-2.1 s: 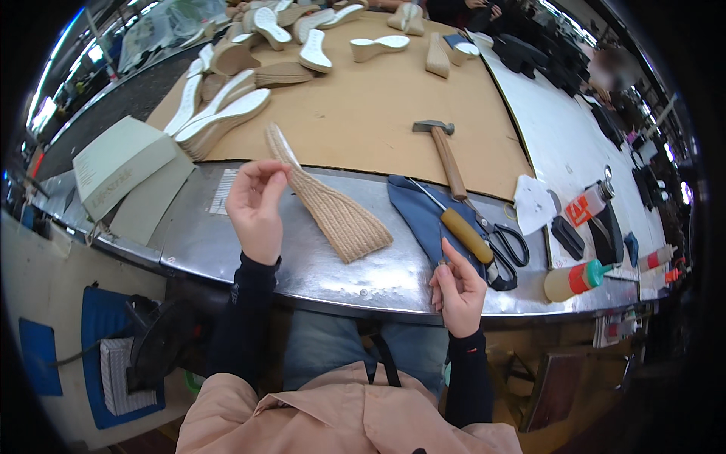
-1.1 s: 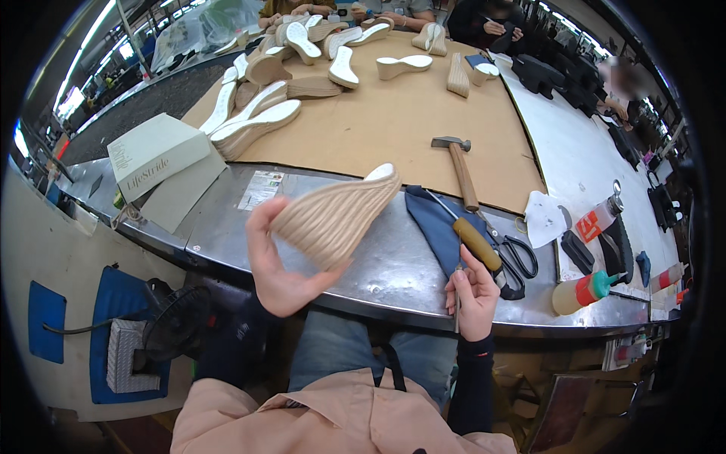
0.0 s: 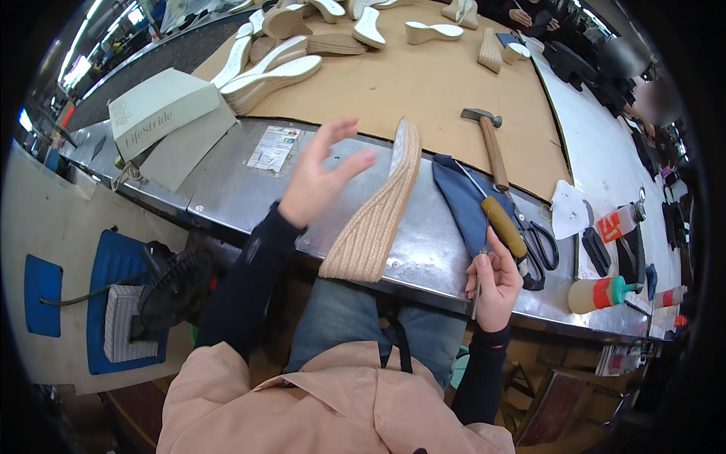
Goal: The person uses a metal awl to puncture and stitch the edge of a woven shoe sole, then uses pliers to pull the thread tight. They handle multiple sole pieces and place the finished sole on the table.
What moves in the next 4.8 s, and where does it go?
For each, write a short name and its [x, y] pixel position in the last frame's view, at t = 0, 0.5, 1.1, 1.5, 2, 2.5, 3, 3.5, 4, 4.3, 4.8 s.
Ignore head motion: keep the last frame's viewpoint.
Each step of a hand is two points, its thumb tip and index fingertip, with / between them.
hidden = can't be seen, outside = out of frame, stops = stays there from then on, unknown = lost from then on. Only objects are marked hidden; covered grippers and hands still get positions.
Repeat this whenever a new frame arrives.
woven jute wedge sole: [379, 216] [389, 198] [389, 173] [389, 175] [391, 174] [391, 173] [390, 173] [387, 175] [385, 172] [383, 171] [398, 213]
metal-handled awl: [476, 289] [478, 257] [388, 263] [387, 259] [388, 259] [386, 257] [383, 245] [395, 294] [400, 288] [400, 257] [446, 287]
left hand: [368, 156]/[351, 126] [437, 148]/[401, 88] [384, 98]/[343, 66] [378, 97]/[334, 67] [378, 94]/[334, 65] [376, 93]/[328, 64] [371, 90]/[322, 66] [367, 93]/[327, 66] [366, 95]/[331, 66] [367, 94]/[330, 66] [431, 140]/[410, 108]
right hand: [480, 257]/[485, 230] [475, 256]/[482, 229] [387, 277]/[390, 242] [389, 272]/[389, 238] [387, 272]/[391, 241] [384, 273]/[387, 242] [388, 280]/[382, 239] [381, 281]/[385, 241] [386, 276]/[388, 237] [389, 246]/[390, 213] [449, 257]/[448, 229]

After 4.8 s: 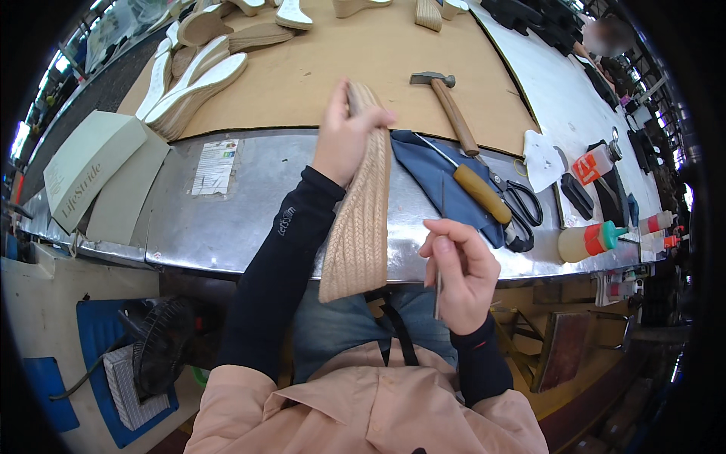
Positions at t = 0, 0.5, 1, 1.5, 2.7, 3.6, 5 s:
woven jute wedge sole: [365, 204] [367, 213] [358, 224] [360, 223] [362, 215] [363, 215] [356, 207]
metal-handled awl: [438, 278] [513, 214] [450, 177] [458, 202] [461, 240] [464, 224] [428, 289]
left hand: [385, 118]/[354, 86] [364, 238]/[360, 194] [350, 212]/[359, 194] [348, 218]/[354, 197] [351, 219]/[356, 197] [354, 215]/[359, 196] [345, 223]/[345, 195]
right hand: [434, 246]/[426, 215] [465, 209]/[457, 188] [381, 208]/[391, 197] [380, 214]/[389, 208] [373, 228]/[392, 221] [378, 214]/[395, 211] [372, 240]/[388, 239]

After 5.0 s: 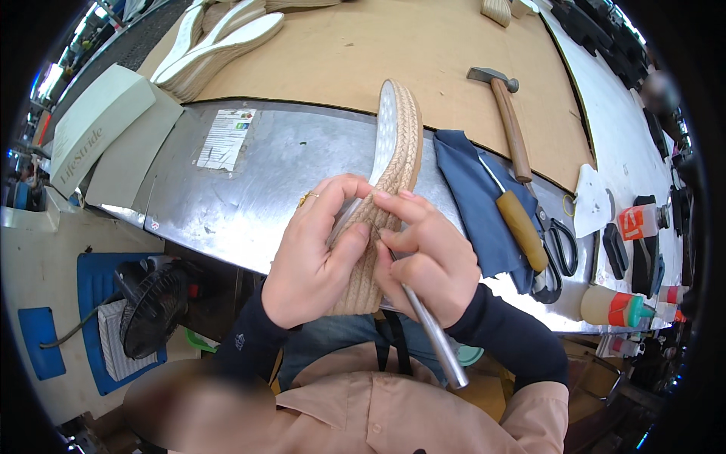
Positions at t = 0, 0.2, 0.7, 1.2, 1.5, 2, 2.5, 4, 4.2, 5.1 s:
metal-handled awl: [433, 331] [420, 337] [428, 325] [447, 315] [450, 311] [450, 310] [483, 271] [500, 186] [499, 185] [493, 178]
left hand: [358, 229]/[365, 195] [359, 222]/[366, 188] [362, 220]/[370, 190] [361, 220]/[368, 188] [363, 220]/[366, 188] [369, 224]/[368, 188] [374, 230]/[379, 191] [374, 218]/[378, 188] stops
right hand: [385, 257]/[403, 264] [385, 262]/[402, 262] [383, 244]/[407, 261] [387, 240]/[416, 262] [384, 236]/[410, 252] [384, 234]/[411, 253] [402, 224]/[431, 240] [408, 202]/[448, 186] [409, 201]/[448, 185] [404, 203]/[432, 191]

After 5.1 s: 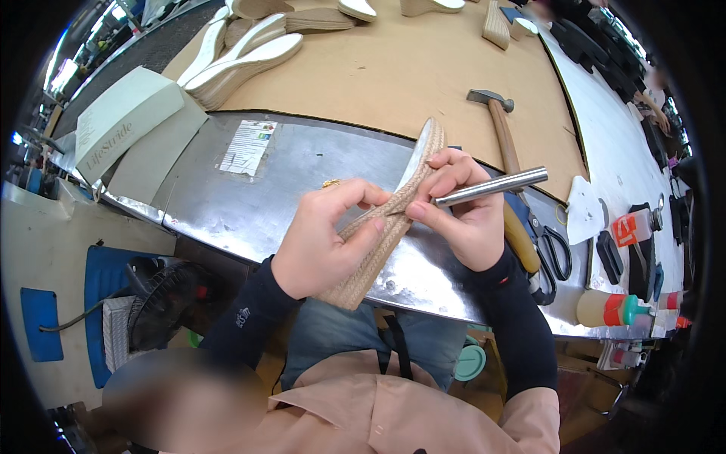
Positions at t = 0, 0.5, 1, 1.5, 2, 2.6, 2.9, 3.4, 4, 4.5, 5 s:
woven jute wedge sole: [391, 216] [400, 215] [398, 216] [408, 204] [399, 217] [398, 214] [398, 213] [403, 207] [408, 203] [392, 218] [400, 205]
metal-handled awl: [485, 188] [489, 198] [485, 199] [519, 183] [494, 180] [489, 190] [488, 185] [497, 166] [508, 159] [508, 160] [496, 164]
left hand: [377, 223]/[386, 202] [384, 217]/[388, 204] [386, 214]/[389, 204] [386, 224]/[390, 208] [381, 217]/[390, 201] [378, 217]/[392, 205] [382, 221]/[390, 206] [396, 216]/[398, 192] [395, 207]/[392, 202] [358, 169]/[354, 155] [413, 217]/[406, 185]
right hand: [408, 211]/[432, 201] [415, 212]/[440, 200] [416, 214]/[444, 205] [441, 193]/[470, 183] [426, 208]/[444, 197] [413, 219]/[435, 203] [413, 215]/[434, 202] [431, 196]/[449, 179] [451, 172]/[466, 161] [446, 177]/[461, 164] [428, 190]/[446, 172]

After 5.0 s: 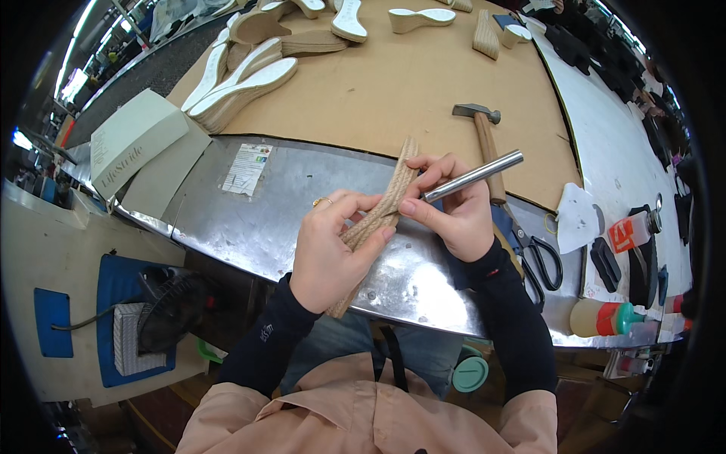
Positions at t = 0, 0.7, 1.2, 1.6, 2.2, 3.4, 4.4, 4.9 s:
metal-handled awl: [468, 178] [459, 157] [467, 161] [462, 151] [472, 162] [473, 180] [483, 210] [483, 204]
left hand: [389, 233]/[384, 202] [380, 236]/[376, 212] [379, 240]/[377, 210] [376, 231]/[376, 205] [380, 219]/[376, 208] [368, 208]/[366, 210] [375, 214]/[369, 212] [382, 229]/[377, 204]
right hand: [402, 207]/[420, 189] [398, 202]/[417, 181] [407, 200]/[428, 178] [410, 187]/[433, 168] [409, 195]/[431, 178] [403, 205]/[427, 191] [406, 216]/[433, 208] [406, 212]/[433, 201]

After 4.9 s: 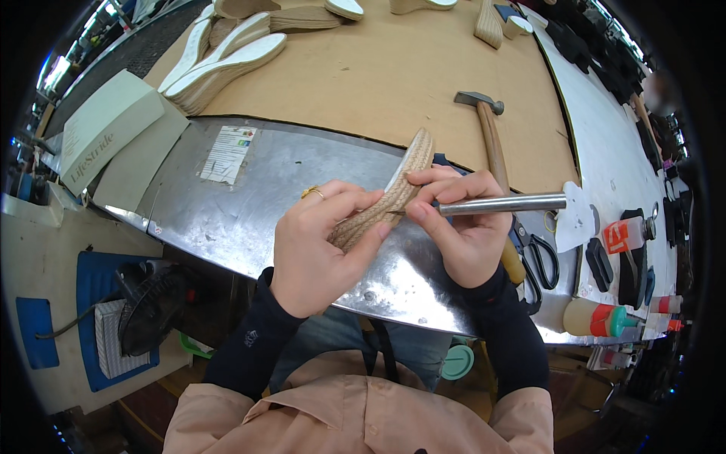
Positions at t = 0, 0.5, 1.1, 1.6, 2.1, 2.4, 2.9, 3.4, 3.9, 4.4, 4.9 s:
woven jute wedge sole: [380, 212] [380, 211] [385, 211] [375, 212] [371, 223] [373, 225] [357, 257] [341, 268] [350, 265] [354, 258] [349, 261]
metal-handled awl: [497, 205] [494, 197] [492, 191] [528, 192] [551, 243] [556, 242] hidden hidden hidden hidden [545, 286]
black-handled scissors: [532, 254] [532, 254] [532, 254] [532, 254] [532, 254] [528, 254] [558, 301] [479, 294] [475, 298] [479, 288] [581, 255]
left hand: [383, 226]/[378, 198] [383, 227]/[376, 201] [371, 211]/[376, 200] [381, 213]/[370, 197] [377, 256]/[371, 209] [382, 257]/[379, 203] [356, 279]/[375, 237] [348, 298]/[373, 267] [353, 289]/[376, 257] stops
right hand: [412, 209]/[443, 199] [413, 207]/[442, 195] [413, 206]/[440, 192] [486, 227]/[499, 209] [535, 271]/[543, 256] [528, 277]/[540, 259] [529, 317]/[569, 310] [507, 313]/[526, 286] [504, 322]/[522, 300] [510, 306]/[530, 286] [555, 265]/[571, 259]

